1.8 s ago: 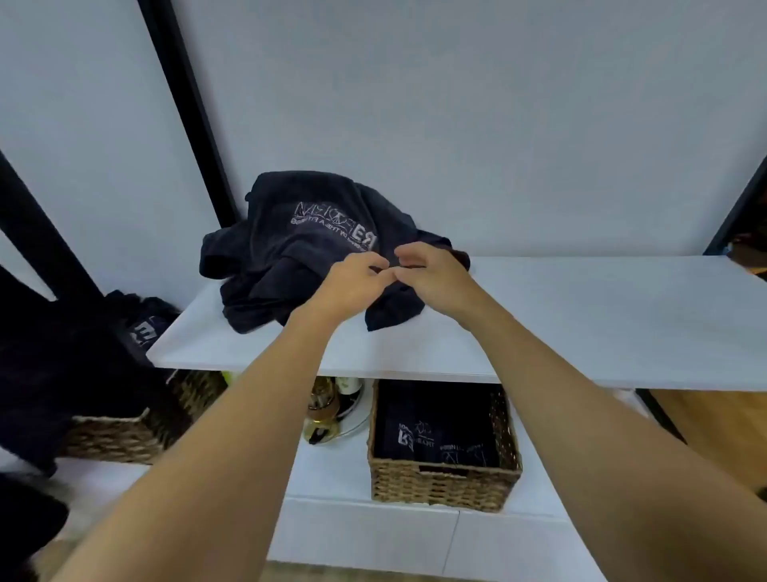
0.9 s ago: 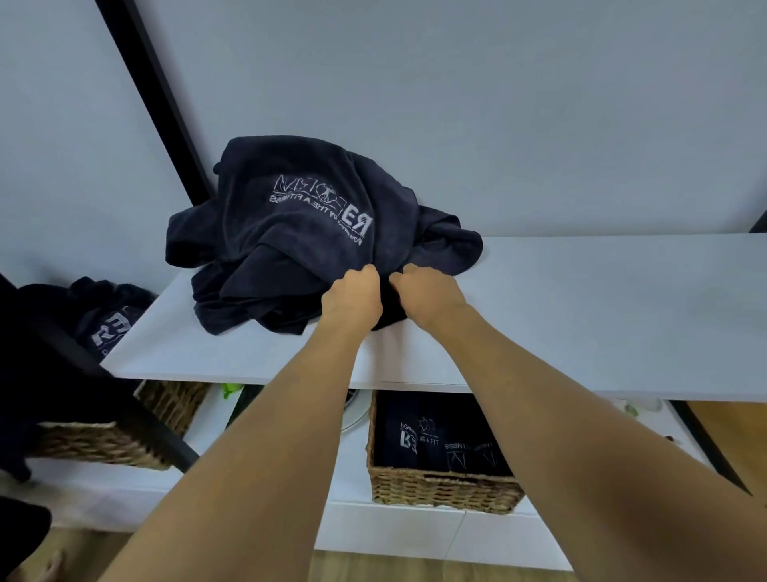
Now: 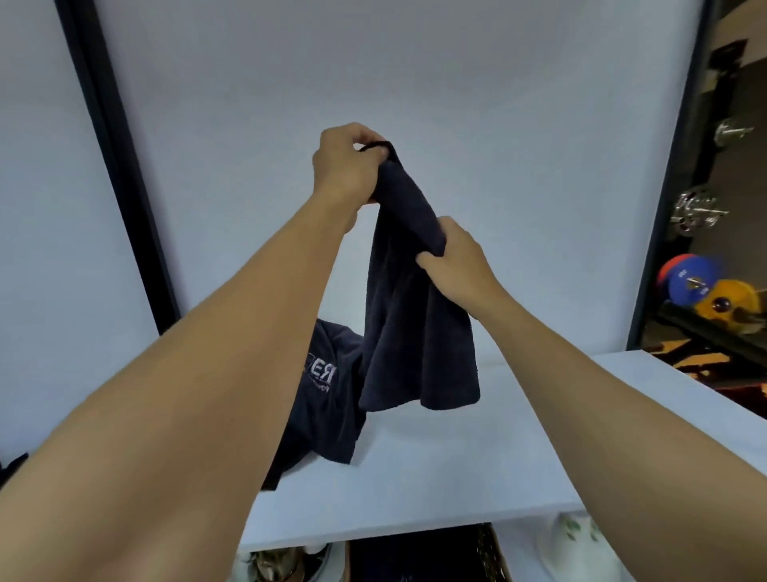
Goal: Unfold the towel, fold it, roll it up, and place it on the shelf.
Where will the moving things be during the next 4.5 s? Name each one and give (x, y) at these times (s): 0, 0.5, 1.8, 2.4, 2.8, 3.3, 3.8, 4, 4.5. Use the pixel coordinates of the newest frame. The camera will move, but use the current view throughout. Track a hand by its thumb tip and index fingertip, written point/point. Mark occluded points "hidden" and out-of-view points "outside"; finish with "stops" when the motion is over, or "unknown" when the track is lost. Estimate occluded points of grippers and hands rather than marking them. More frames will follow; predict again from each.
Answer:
dark navy towel with logo: (413, 300) (459, 254) (518, 182) (524, 363) (482, 442) (487, 462) (499, 470) (505, 471) (514, 393)
left hand: (378, 152)/(389, 143) (385, 146)/(398, 134) outside (379, 207)/(379, 233) (390, 341)/(387, 352) (418, 434)/(390, 412) (407, 523)/(375, 520) (400, 492)/(386, 483) (397, 331)/(389, 298)
right hand: (424, 253)/(419, 231) (616, 215)/(605, 212) (681, 3)/outside (642, 182)/(646, 205) (543, 337)/(541, 335) (559, 427)/(560, 405) (604, 506)/(623, 517) (626, 474)/(626, 454) (638, 328)/(636, 294)

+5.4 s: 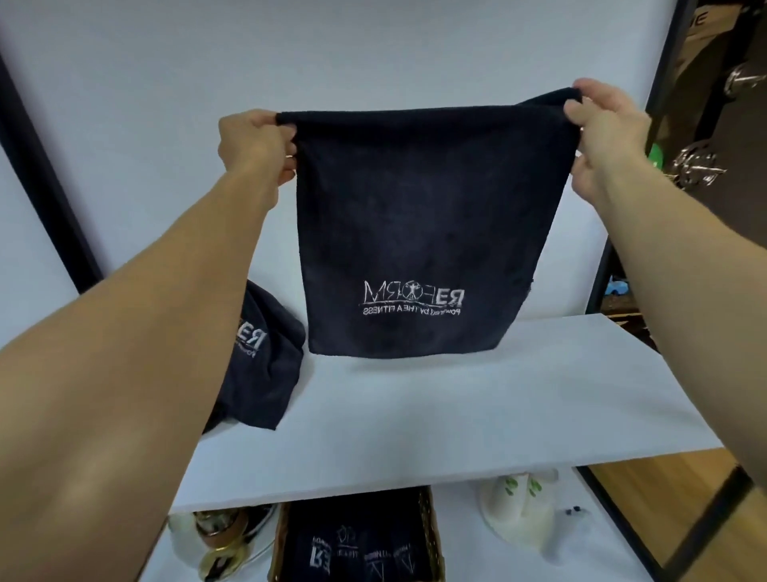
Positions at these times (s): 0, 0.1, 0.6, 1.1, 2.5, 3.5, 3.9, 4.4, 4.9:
dark navy towel with logo: (422, 228) (427, 219) (413, 245) (390, 236) (388, 388) (402, 408) (405, 391) (400, 389) (378, 427)
left hand: (289, 133)/(292, 121) (293, 131)/(295, 122) (297, 130)/(297, 107) (257, 144)/(269, 121) (264, 326)/(273, 316) (324, 366)/(313, 358) (346, 323)/(349, 316) (432, 489)/(437, 430) (333, 495)/(348, 475)
right hand: (569, 112)/(571, 82) (563, 105)/(565, 79) (540, 113)/(538, 95) (513, 140)/(512, 128) (525, 329)/(521, 327) (457, 361)/(472, 349) (479, 389)/(481, 387) (451, 419)/(462, 424) (415, 459)/(435, 508)

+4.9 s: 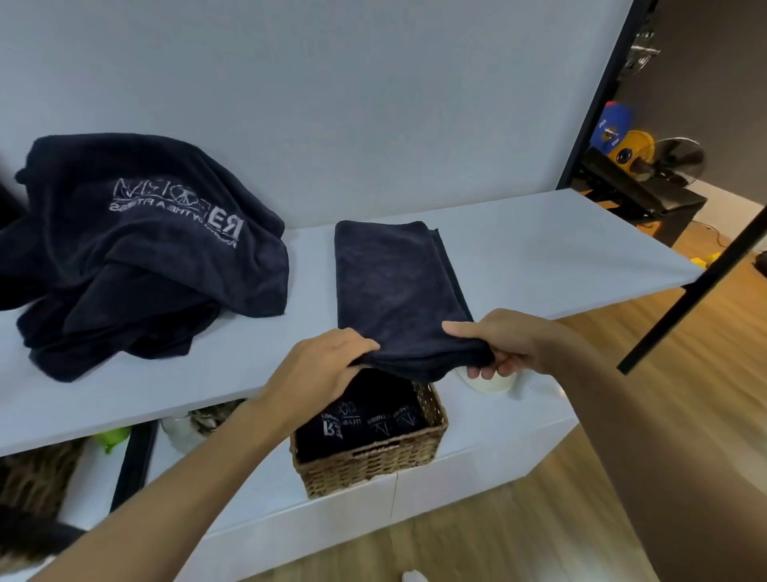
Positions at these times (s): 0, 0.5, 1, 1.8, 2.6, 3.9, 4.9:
dark navy towel with logo: (399, 300) (398, 287) (399, 290) (395, 284) (397, 281) (399, 273) (411, 261)
left hand: (363, 367)/(375, 348) (375, 309)/(377, 308) (362, 311)/(362, 303) (365, 337)/(359, 319) (365, 317)/(360, 295) (379, 262)/(372, 264) (397, 262)/(385, 238)
right hand: (441, 324)/(461, 363) (417, 344)/(416, 298) (444, 317)/(445, 318) (424, 316)/(415, 307) (419, 301)/(413, 298) (419, 298)/(415, 270) (424, 248)/(424, 253)

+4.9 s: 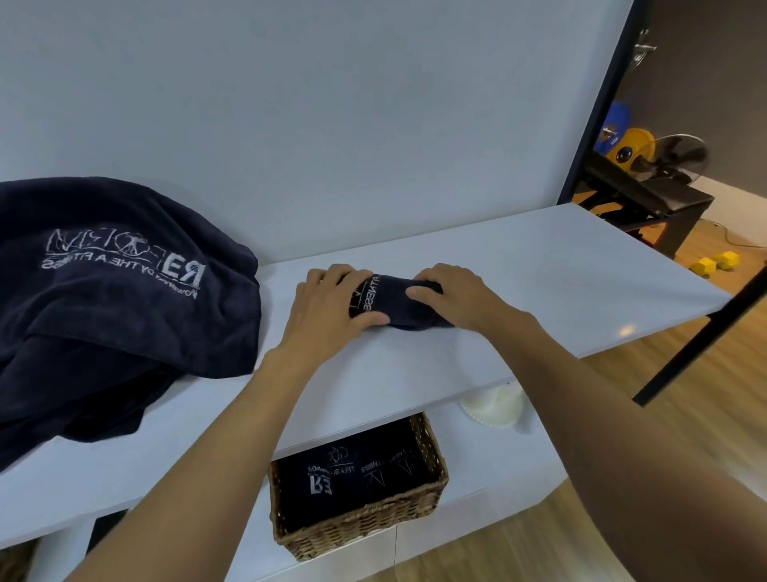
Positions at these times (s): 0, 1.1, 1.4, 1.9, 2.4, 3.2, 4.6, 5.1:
dark navy towel with logo: (398, 301) (476, 259) (528, 244) (549, 220) (549, 210) hidden (565, 228) (565, 228)
dark navy towel with logo: (114, 274) (114, 274) (114, 274) (114, 274) (114, 274) (66, 267) (328, 56) outside
left hand: (381, 305)/(368, 275) (470, 263)/(462, 248) (538, 245)/(514, 228) (567, 229)/(548, 210) (533, 223)/(512, 206) (131, 330)/(130, 281) outside outside
right hand: (411, 287)/(412, 290) (491, 244)/(487, 253) (541, 235)/(564, 232) (576, 224)/(573, 217) (543, 210)/(548, 201) (126, 356)/(131, 289) outside outside

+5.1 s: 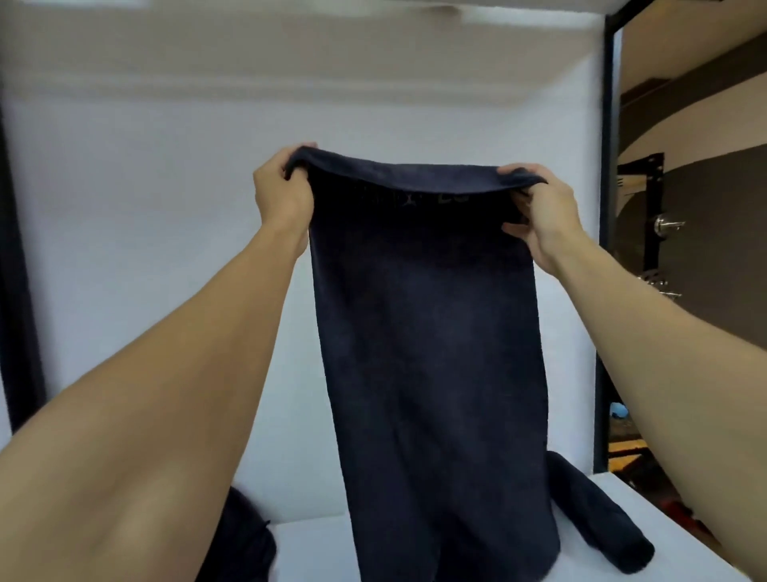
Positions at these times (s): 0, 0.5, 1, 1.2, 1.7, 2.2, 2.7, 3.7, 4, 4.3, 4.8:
dark navy towel with logo: (434, 366) (414, 299) (404, 485) outside outside outside outside (398, 541) (379, 448) outside outside
left hand: (295, 183)/(321, 150) (267, 138)/(290, 115) (261, 294)/(250, 304) (291, 410)/(279, 413) (328, 515)/(315, 516) (332, 564)/(306, 565) outside (251, 359)/(256, 351) (259, 349)/(261, 348) (245, 531)/(242, 537) (272, 532)/(271, 543)
right hand: (524, 198)/(499, 173) (561, 154)/(537, 142) (542, 268)/(541, 282) (527, 385)/(525, 398) (482, 496)/(488, 506) (490, 544)/(510, 526) outside (511, 355)/(514, 350) (524, 353)/(518, 347) (524, 568)/(526, 575) (486, 527)/(493, 533)

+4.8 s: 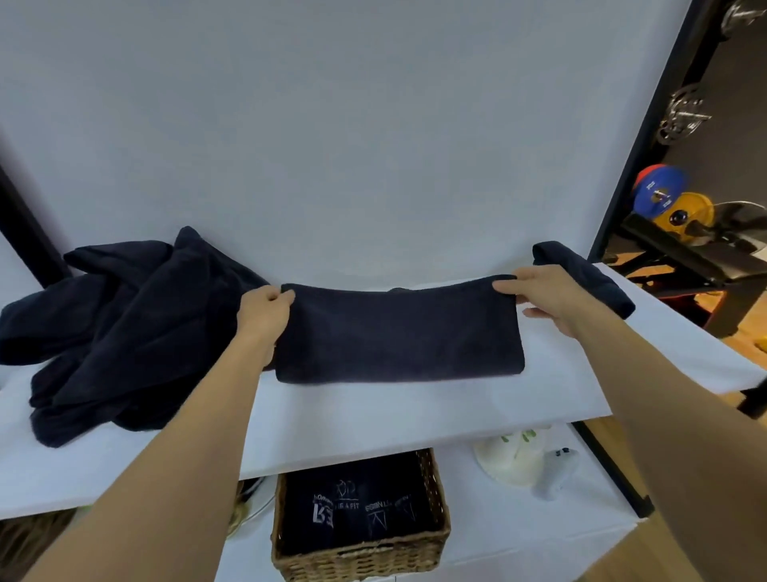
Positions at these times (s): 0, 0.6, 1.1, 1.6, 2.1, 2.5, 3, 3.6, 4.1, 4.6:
dark navy towel with logo: (400, 332) (404, 328) (393, 326) (388, 367) (378, 374) (369, 367) (369, 371) (360, 364) (361, 363) (364, 353)
left hand: (289, 292)/(290, 299) (322, 284)/(311, 275) (344, 363)/(350, 332) (297, 297)/(308, 296) (331, 287)/(319, 260) (378, 415)/(373, 409) (336, 430)/(348, 422) (332, 395)/(333, 385) (342, 424)/(332, 404) (326, 371)/(341, 369)
right hand: (495, 286)/(500, 292) (464, 286)/(467, 273) (415, 336)/(417, 315) (389, 343)/(395, 335) (408, 359)/(440, 367) (403, 387)/(396, 361) (431, 401)/(422, 378) (403, 397)/(400, 393) (397, 420)/(394, 401) (397, 369)/(393, 366)

